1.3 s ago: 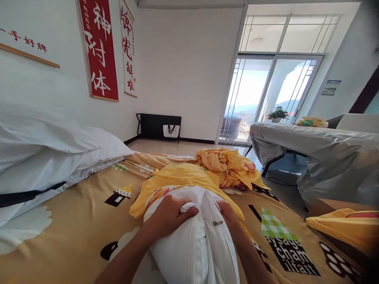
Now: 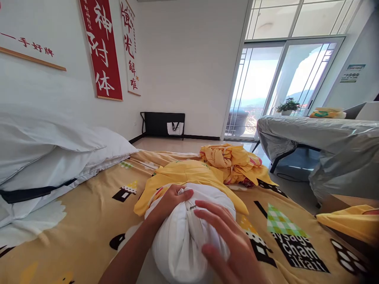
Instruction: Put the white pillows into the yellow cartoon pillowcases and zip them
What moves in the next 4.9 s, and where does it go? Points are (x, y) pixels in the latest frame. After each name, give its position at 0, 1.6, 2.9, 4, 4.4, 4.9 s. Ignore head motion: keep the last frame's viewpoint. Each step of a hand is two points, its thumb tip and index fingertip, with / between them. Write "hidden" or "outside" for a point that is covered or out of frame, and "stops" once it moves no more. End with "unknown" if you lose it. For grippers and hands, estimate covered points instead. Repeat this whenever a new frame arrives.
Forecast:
white pillow: (189, 229) (196, 248) (192, 240) (199, 230) (201, 226) (202, 215)
yellow cartoon pillowcase: (185, 175) (185, 183) (184, 179) (183, 177) (180, 178) (179, 175)
left hand: (195, 190)/(193, 196) (203, 207)/(198, 212) (168, 201)/(168, 204) (171, 184)/(166, 192) (170, 200)/(168, 206) (158, 202)/(160, 202)
right hand: (201, 239)/(195, 214) (190, 240)/(189, 235) (191, 228)/(190, 219) unknown

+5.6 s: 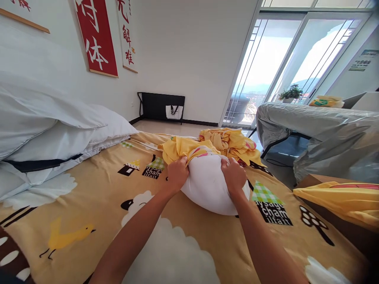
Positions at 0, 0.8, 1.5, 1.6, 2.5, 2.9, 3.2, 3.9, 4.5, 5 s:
white pillow: (212, 185) (209, 185) (202, 191) (202, 192) (216, 199) (212, 191) (212, 197) (221, 189) (252, 198) (251, 195)
yellow cartoon pillowcase: (187, 150) (185, 151) (186, 152) (187, 152) (185, 156) (185, 157) (186, 158) (186, 153) (218, 145) (214, 149)
left hand: (185, 166)/(187, 167) (179, 172)/(182, 177) (179, 161)/(180, 162) (181, 162)/(182, 162) (184, 172)/(184, 173) (191, 179)/(192, 181) (183, 174)/(185, 174) (173, 174)/(175, 171) (205, 164)/(210, 165) (225, 175)/(225, 179)
right hand: (224, 160)/(226, 162) (200, 168)/(200, 160) (181, 184)/(182, 173) (180, 183)/(182, 176) (192, 204)/(196, 183) (186, 187)/(184, 180) (193, 196)/(196, 177) (188, 191)/(192, 173) (214, 198)/(209, 182) unknown

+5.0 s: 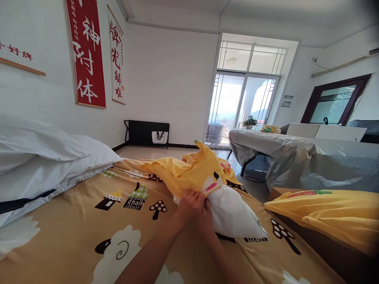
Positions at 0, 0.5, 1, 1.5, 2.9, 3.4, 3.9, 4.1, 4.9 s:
white pillow: (223, 213) (223, 211) (197, 206) (186, 222) (174, 236) (176, 249) (177, 246) (178, 245) (170, 249)
yellow cartoon pillowcase: (191, 174) (181, 175) (168, 173) (164, 182) (193, 171) (185, 193) (178, 189) (191, 192) (199, 184)
left hand: (201, 197)/(202, 201) (190, 193)/(193, 191) (173, 195)/(177, 191) (164, 207)/(158, 203) (177, 153)/(173, 159) (154, 177)/(151, 180) (145, 167)/(143, 166) (143, 179)/(142, 179) (166, 208)/(153, 215)

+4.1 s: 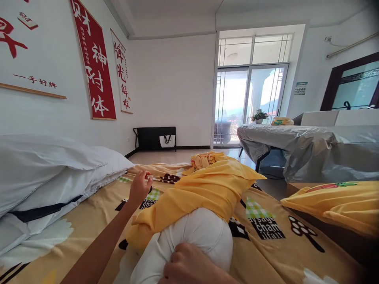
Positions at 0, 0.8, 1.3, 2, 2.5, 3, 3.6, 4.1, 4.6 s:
white pillow: (189, 239) (181, 239) (182, 229) (167, 217) (165, 219) (186, 212) (182, 213) (177, 211) (181, 210)
yellow cartoon pillowcase: (198, 191) (205, 182) (193, 178) (186, 170) (165, 177) (169, 183) (164, 187) stops
left hand: (154, 181)/(153, 181) (176, 204)/(165, 212) (163, 209)/(157, 221) (161, 190)/(157, 198) (161, 198)/(156, 212) (163, 213)/(165, 216) (145, 235)/(142, 256) (139, 229)/(132, 251) (142, 231)/(135, 253)
right hand: outside (181, 235)/(179, 232) (175, 206)/(177, 211) (162, 233)/(164, 209) (163, 228)/(160, 209) (158, 230)/(157, 218) (146, 234)/(142, 229) (146, 248)/(138, 247) (157, 242)/(150, 242)

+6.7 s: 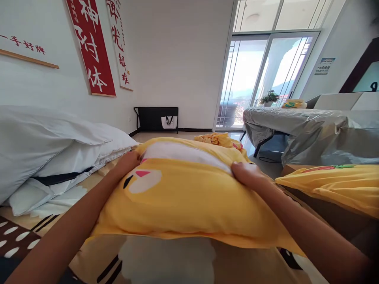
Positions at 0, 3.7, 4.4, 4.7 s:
white pillow: (187, 156) (173, 221) (182, 220) (188, 196)
yellow cartoon pillowcase: (192, 193) (188, 158) (196, 168) (195, 182)
right hand: (236, 170)/(237, 173) (345, 101)/(335, 104) unknown

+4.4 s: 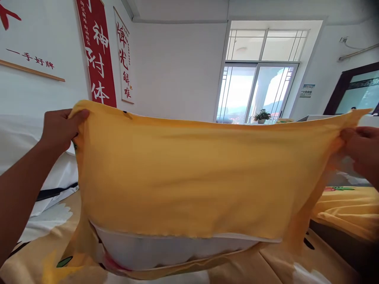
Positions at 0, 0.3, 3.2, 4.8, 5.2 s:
white pillow: (175, 251) (182, 219) hidden (190, 197) (189, 176)
yellow cartoon pillowcase: (192, 185) (191, 203) hidden (197, 229) (194, 204)
left hand: (89, 116)/(86, 123) (136, 143)/(129, 134) unknown

